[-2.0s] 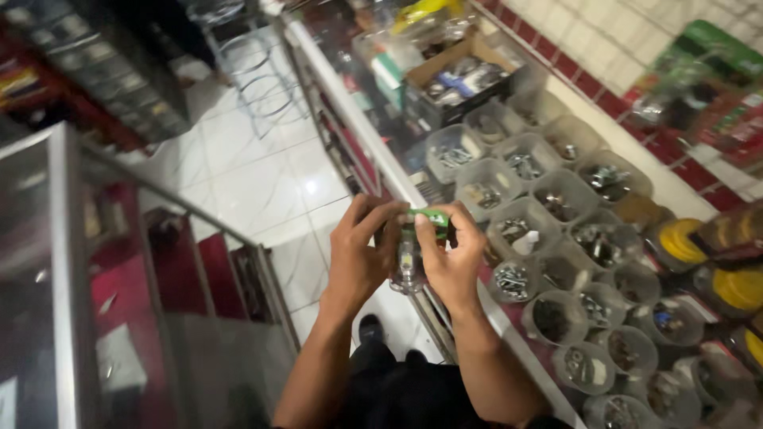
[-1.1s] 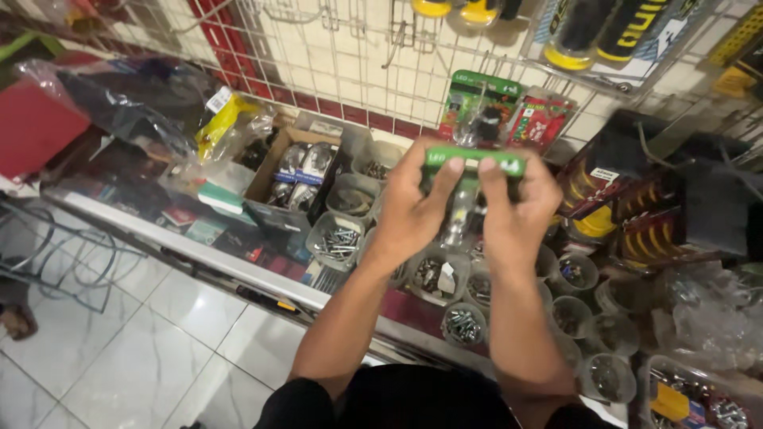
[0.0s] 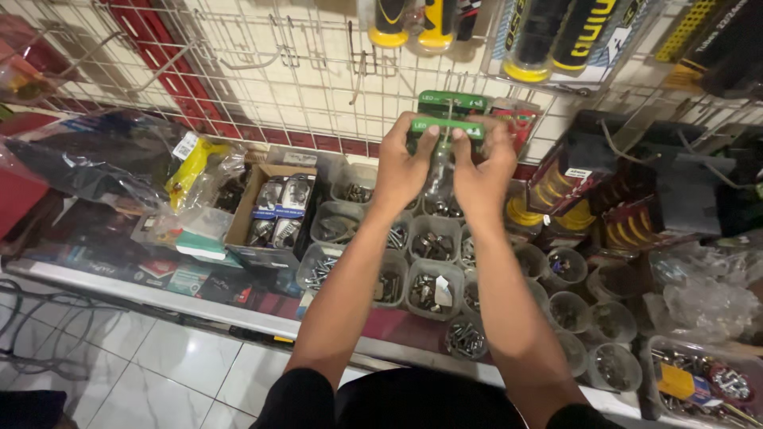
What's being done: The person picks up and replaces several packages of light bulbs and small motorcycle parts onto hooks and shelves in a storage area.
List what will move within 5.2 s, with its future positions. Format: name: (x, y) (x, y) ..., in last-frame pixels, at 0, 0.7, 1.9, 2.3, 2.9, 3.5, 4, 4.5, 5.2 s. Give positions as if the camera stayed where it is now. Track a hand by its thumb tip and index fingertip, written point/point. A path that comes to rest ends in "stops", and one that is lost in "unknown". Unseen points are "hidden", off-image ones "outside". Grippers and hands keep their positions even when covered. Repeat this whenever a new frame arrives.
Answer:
left hand: (435, 128)/(433, 125) (425, 130)/(421, 121) (417, 162)/(408, 145) (416, 205)/(397, 175) (358, 372)/(321, 346) outside outside outside outside
right hand: (459, 128)/(468, 119) (437, 168)/(471, 125) (433, 186)/(482, 148) (446, 220)/(486, 183) (363, 370)/(367, 331) outside outside outside outside

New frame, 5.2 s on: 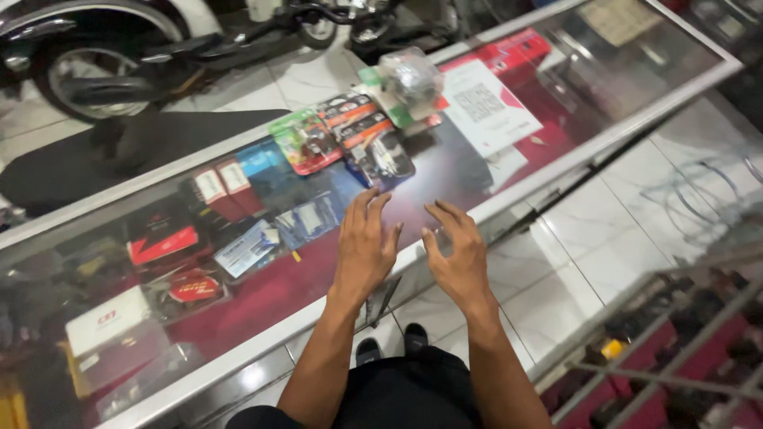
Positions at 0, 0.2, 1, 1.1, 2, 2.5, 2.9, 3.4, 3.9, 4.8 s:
green LED bulb blister pack: (305, 142) (305, 142) (235, 125) (232, 130) (301, 210) (325, 236) (382, 258) (514, 314) outside outside
left hand: (401, 226)/(388, 193) (368, 212)/(350, 185) (233, 154)/(225, 149) (236, 155)/(225, 148) (308, 224)/(304, 222) (330, 236)/(333, 226) (380, 253)/(391, 247) (471, 286)/(484, 286) (623, 401)/(622, 361) outside
right hand: (425, 231)/(429, 205) (386, 209)/(384, 182) (248, 161)/(239, 131) (248, 166)/(237, 139) (315, 239)/(347, 175) (344, 251)/(377, 186) (389, 274)/(437, 220) (517, 316)/(556, 291) (649, 415)/(684, 404) outside

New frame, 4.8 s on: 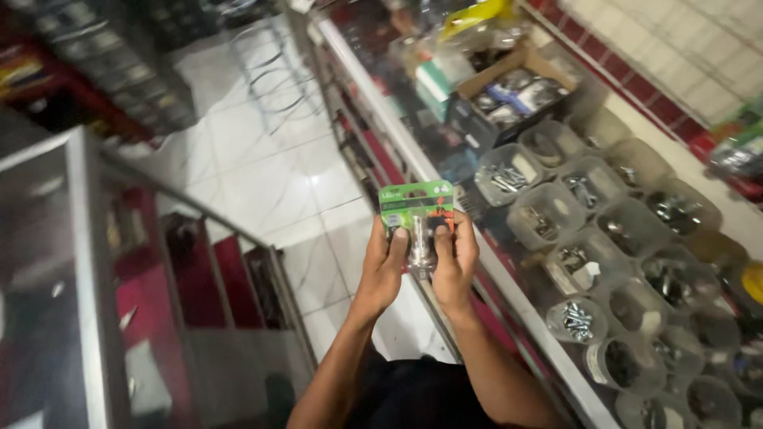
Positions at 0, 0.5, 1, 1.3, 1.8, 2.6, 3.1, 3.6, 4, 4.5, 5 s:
green LED bulb blister pack: (417, 224) (441, 212) (506, 252) (637, 255) outside outside outside outside stops
left hand: (401, 229)/(408, 212) (429, 187)/(440, 185) (517, 223)/(515, 220) (674, 213)/(675, 200) outside outside outside outside outside outside outside
right hand: (440, 226)/(434, 216) (457, 220)/(458, 215) (531, 257)/(530, 253) (686, 262)/(680, 257) outside outside outside outside outside outside outside

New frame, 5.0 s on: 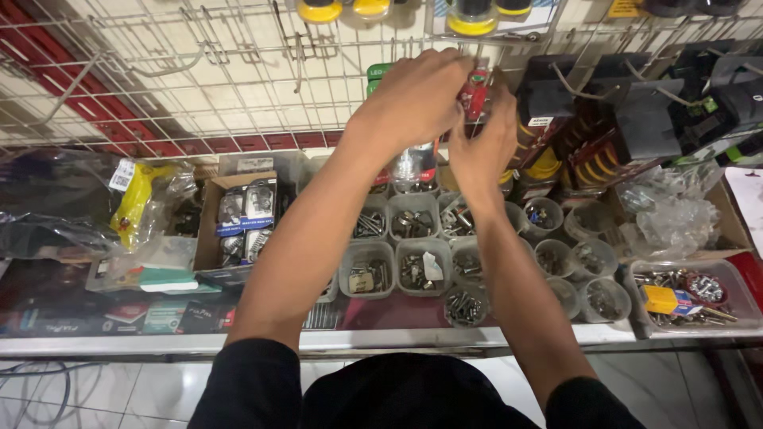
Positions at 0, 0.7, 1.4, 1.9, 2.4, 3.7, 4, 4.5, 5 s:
small red parts package: (476, 95) (381, 97) stops
left hand: (443, 105)/(459, 80) (375, 189)/(362, 146) (299, 379)/(265, 354) outside outside outside outside outside outside
right hand: (457, 108)/(497, 76) (437, 184)/(451, 155) (314, 371)/(289, 351) outside outside outside outside outside outside

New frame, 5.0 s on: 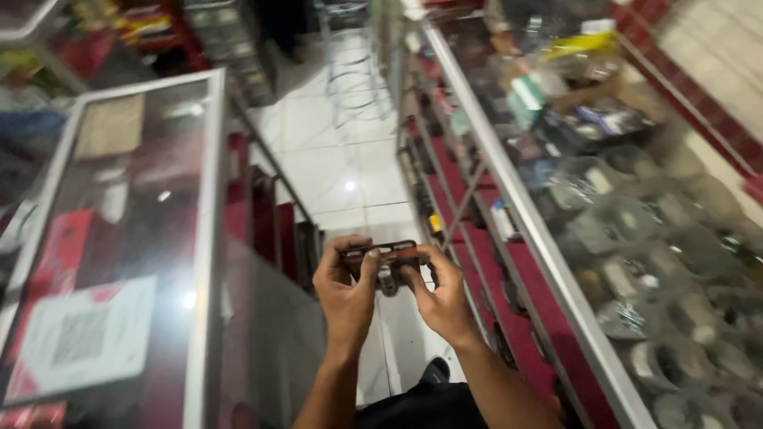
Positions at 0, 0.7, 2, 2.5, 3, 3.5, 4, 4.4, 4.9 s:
black and orange LED bulb pack: (383, 265) (598, 201) outside outside outside outside outside outside outside
left hand: (374, 250)/(368, 242) (574, 186)/(572, 191) outside outside outside outside outside outside (638, 101)/(657, 61)
right hand: (403, 269)/(401, 256) (587, 217)/(593, 211) outside outside outside outside outside outside (636, 127)/(659, 104)

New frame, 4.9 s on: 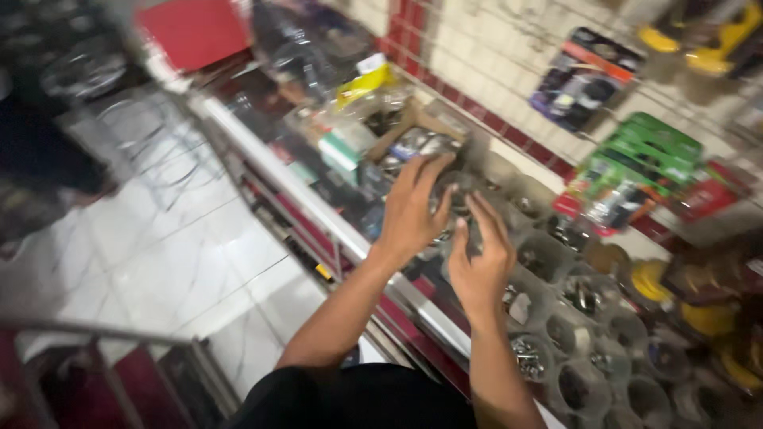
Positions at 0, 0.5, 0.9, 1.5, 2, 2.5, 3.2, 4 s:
left hand: (452, 190)/(449, 154) (335, 343)/(315, 319) outside/(225, 423) outside outside outside outside outside
right hand: (463, 220)/(471, 195) (342, 341)/(327, 317) (262, 422)/(238, 409) outside outside outside outside outside

